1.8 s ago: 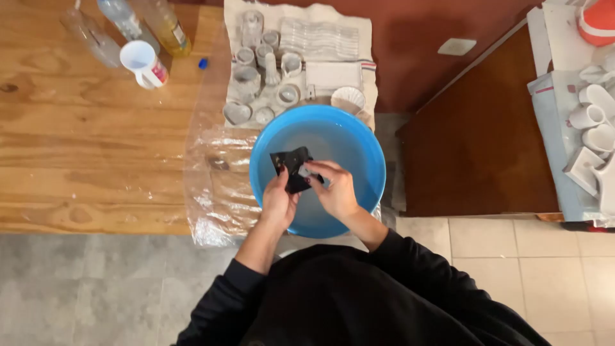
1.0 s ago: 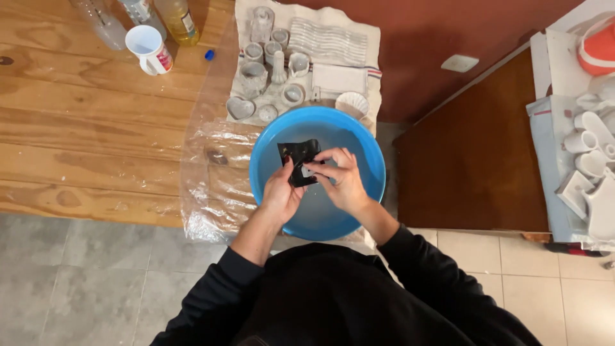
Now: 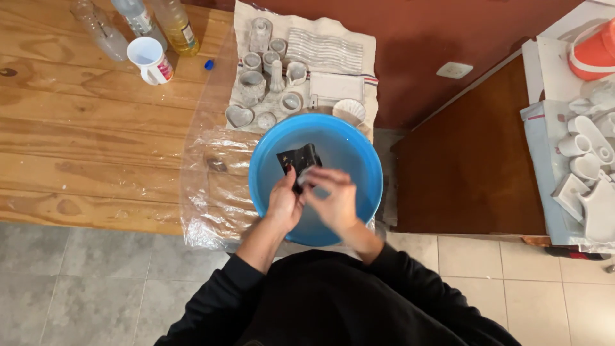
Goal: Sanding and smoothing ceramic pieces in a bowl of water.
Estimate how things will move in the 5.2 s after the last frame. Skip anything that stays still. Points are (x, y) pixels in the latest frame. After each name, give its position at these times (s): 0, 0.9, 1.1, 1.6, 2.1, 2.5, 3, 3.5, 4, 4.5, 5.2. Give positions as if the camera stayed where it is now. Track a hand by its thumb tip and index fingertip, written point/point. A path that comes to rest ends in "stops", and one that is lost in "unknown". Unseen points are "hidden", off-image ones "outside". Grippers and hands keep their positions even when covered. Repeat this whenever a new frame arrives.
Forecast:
black sandpaper sheet: (299, 164) (298, 163) (297, 163) (299, 165) (295, 162) (297, 163) (298, 164) (300, 164) (296, 165) (298, 169) (286, 174)
ceramic letter B: (306, 177) (307, 175) (305, 176) (319, 164) (356, 160) (337, 162) (313, 169) (314, 168) (307, 178) (323, 162) (328, 180)
left hand: (290, 170)/(303, 170) (290, 169)/(302, 173) (289, 169)/(301, 172) (288, 168)/(303, 169) (284, 166)/(298, 162) (286, 166)/(301, 165) (289, 167)/(303, 165) (293, 170)/(306, 173) (289, 169)/(302, 168) (289, 170)/(303, 175) (276, 175)/(290, 173)
right hand: (307, 187)/(307, 176) (306, 186)/(322, 160) (306, 187)/(324, 153) (320, 171)/(344, 139) (373, 157)/(342, 144) (349, 172)/(339, 151) (313, 179)/(321, 164) (314, 179)/(324, 161) (305, 192)/(315, 157) (324, 165)/(339, 140) (339, 192)/(338, 191)

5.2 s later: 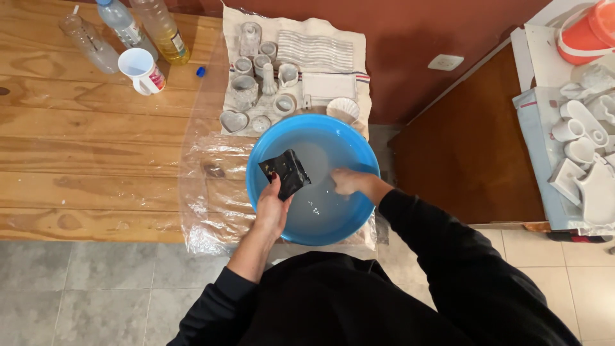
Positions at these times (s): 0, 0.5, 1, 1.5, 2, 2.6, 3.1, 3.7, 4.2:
black sandpaper sheet: (285, 174) (285, 174) (284, 177) (284, 188) (276, 187) (276, 182) (276, 187) (286, 177) (288, 172)
ceramic letter B: (327, 178) (330, 187) (341, 171) (318, 101) stops
left hand: (275, 175)/(289, 173) (272, 176)/(287, 174) (270, 182)/(279, 177) (266, 191)/(279, 190) (259, 191)/(269, 190) (259, 186)/(272, 181) (258, 190)/(273, 184) (270, 176)/(284, 174) (269, 169)/(286, 169)
right hand: (339, 190)/(339, 188) (334, 191)/(342, 186) (347, 177)/(335, 171) (323, 98)/(318, 97) (336, 126)/(333, 122) (329, 222)/(332, 210) (346, 208)/(341, 209) (343, 161)/(325, 150) (339, 158)/(327, 140)

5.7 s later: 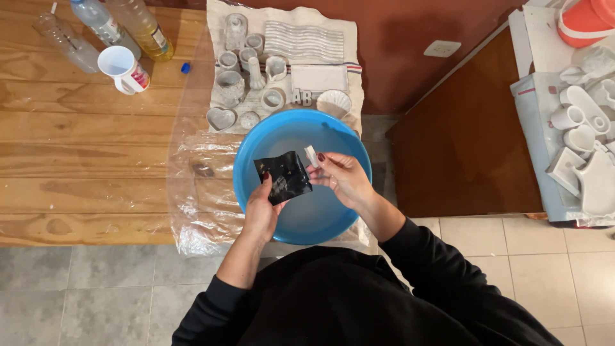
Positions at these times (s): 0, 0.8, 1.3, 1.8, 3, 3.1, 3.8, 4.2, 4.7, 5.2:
black sandpaper sheet: (283, 176) (285, 163) (285, 164) (287, 166) (289, 163) (288, 163) (291, 162) (293, 163) (291, 161) (296, 165)
narrow ceramic letter I: (312, 157) (292, 171) (295, 171) (315, 160) (301, 165) (300, 165) (297, 172) (301, 167) (295, 175) (309, 161)
left hand: (265, 174)/(283, 171) (297, 171)/(295, 169) (279, 164)/(292, 169) (278, 165)/(290, 163) (276, 169)/(289, 166) (277, 169)/(291, 169) (281, 170)/(293, 172) (282, 169)/(298, 171) (281, 169)/(294, 167) (282, 171)/(296, 173)
right hand: (323, 158)/(313, 159) (303, 183)/(301, 169) (304, 181)/(302, 168) (320, 166)/(316, 161) (298, 177)/(309, 159) (298, 175)/(308, 158) (295, 185)/(306, 167) (300, 177)/(312, 162) (293, 187)/(305, 167) (306, 168)/(319, 145)

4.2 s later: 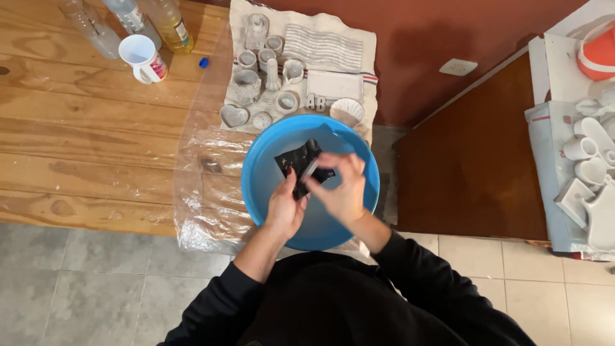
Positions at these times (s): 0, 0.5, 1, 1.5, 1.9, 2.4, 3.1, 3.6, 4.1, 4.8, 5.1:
narrow ceramic letter I: (309, 170) (303, 177) (318, 164) (305, 177) (325, 162) (309, 176) (310, 175) (319, 168) (311, 179) (320, 169) (315, 181)
right hand: (308, 180)/(322, 165) (300, 188)/(314, 170) (315, 171)/(330, 149) (301, 189)/(314, 169) (323, 166)/(339, 152) (304, 187)/(320, 169) (305, 186)/(322, 171) (316, 176)/(332, 162) (306, 189)/(319, 171) (317, 178)/(332, 163) (311, 190)/(326, 174)

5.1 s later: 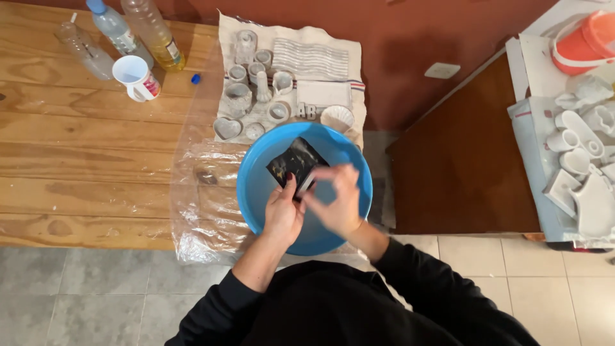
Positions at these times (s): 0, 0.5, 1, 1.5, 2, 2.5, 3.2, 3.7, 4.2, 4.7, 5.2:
black sandpaper sheet: (296, 166) (293, 167) (294, 168) (295, 169) (299, 169) (297, 168) (293, 170) (297, 170) (300, 166) (280, 173) (266, 175)
narrow ceramic letter I: (306, 185) (307, 175) (306, 176) (304, 180) (311, 170) (303, 184) (307, 176) (313, 168) (303, 188) (330, 170) (317, 195)
left hand: (288, 175)/(299, 173) (289, 179)/(303, 177) (283, 177)/(299, 174) (285, 176)/(306, 174) (288, 178)/(305, 175) (288, 175)/(306, 176) (287, 178)/(305, 178) (287, 177)/(304, 182) (290, 176)/(306, 181) (276, 180)/(294, 181) (258, 181)/(274, 177)
right hand: (302, 195)/(316, 177) (306, 184)/(316, 168) (304, 185)/(317, 167) (303, 192)/(311, 170) (309, 178)/(322, 159) (303, 199)/(314, 167) (308, 185)/(319, 167) (310, 178)/(329, 148) (304, 198)/(315, 179) (347, 166)/(331, 156) (321, 193)/(321, 191)

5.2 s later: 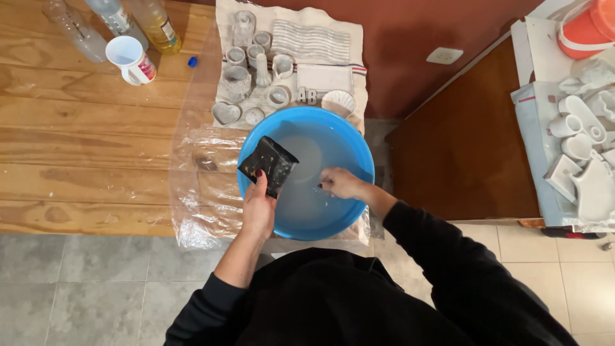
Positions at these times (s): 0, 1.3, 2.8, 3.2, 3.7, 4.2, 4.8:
black sandpaper sheet: (268, 165) (270, 168) (266, 172) (259, 170) (258, 179) (255, 176) (253, 177)
narrow ceramic letter I: (318, 186) (330, 165) (290, 92) stops
left hand: (260, 171)/(276, 167) (258, 172)/(274, 166) (253, 179)/(270, 178) (246, 173)/(262, 168) (246, 183)/(261, 175) (242, 180)/(259, 172) (240, 180)/(257, 172)
right hand: (323, 184)/(322, 182) (340, 162)/(332, 158) (311, 101)/(310, 97) (329, 196)/(329, 184) (298, 207)/(300, 189) (316, 196)/(313, 189) (315, 189)/(315, 177)

